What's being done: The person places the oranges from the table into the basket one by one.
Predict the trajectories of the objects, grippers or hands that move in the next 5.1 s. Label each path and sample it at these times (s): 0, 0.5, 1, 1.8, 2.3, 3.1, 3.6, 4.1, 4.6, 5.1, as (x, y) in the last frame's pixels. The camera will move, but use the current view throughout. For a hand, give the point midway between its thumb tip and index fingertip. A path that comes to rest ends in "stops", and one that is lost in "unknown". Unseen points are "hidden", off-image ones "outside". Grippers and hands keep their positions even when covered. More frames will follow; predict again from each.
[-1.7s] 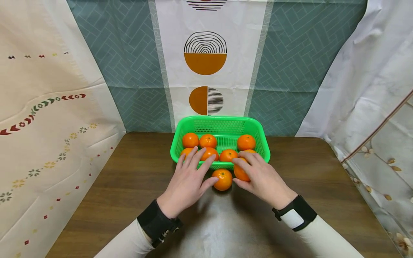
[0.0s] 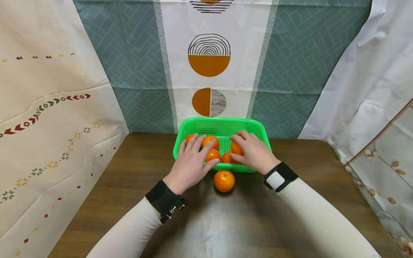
orange: (239, 148) (239, 144) (234, 139) (229, 137) (227, 136) (227, 137) (228, 140) (227, 143) stops
left hand: (214, 151) (214, 148) (215, 147) (214, 142) stops
right hand: (228, 148) (228, 144) (223, 139) (218, 139) (217, 138) (217, 139) (219, 143) (218, 145) (218, 142) (219, 141)

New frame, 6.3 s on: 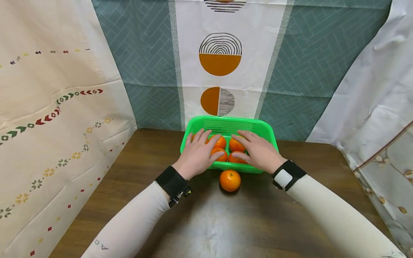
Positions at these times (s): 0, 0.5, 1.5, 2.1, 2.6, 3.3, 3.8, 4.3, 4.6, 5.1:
orange: (230, 180) (230, 180) (230, 180) (230, 180) (230, 180) (230, 180) (231, 188) (230, 191) (229, 192) (233, 188)
left hand: (220, 145) (221, 153) (228, 171) (238, 181) (244, 188) (243, 189) (240, 192) (237, 197) (236, 199) (240, 195)
right hand: (232, 147) (232, 156) (240, 175) (248, 181) (249, 183) stops

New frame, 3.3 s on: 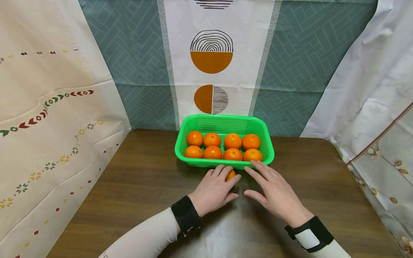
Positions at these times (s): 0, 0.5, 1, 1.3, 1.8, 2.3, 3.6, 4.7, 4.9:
orange: (226, 178) (226, 186) (225, 188) (225, 190) (227, 186) (226, 176) (223, 165) (219, 142) (219, 139)
left hand: (238, 187) (234, 190) (232, 195) (232, 196) (235, 193) (234, 182) (231, 170) (228, 146) (227, 144)
right hand: (244, 181) (243, 182) (243, 182) (243, 182) (245, 180) (243, 177) (241, 171) (238, 164) (238, 160)

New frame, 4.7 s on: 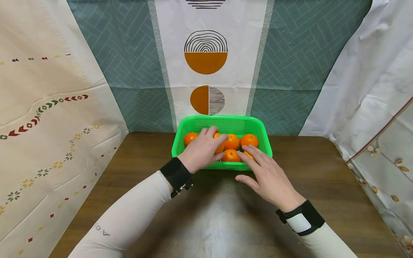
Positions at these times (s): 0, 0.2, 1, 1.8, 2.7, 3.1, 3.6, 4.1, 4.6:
orange: (216, 143) (215, 141) (211, 128) (205, 125) (205, 127) (201, 128) stops
left hand: (225, 148) (224, 145) (219, 130) (211, 124) (209, 124) (205, 120) (185, 126) (187, 131) (189, 135)
right hand: (235, 166) (234, 162) (231, 156) (231, 157) (233, 157) (242, 154) (250, 149) stops

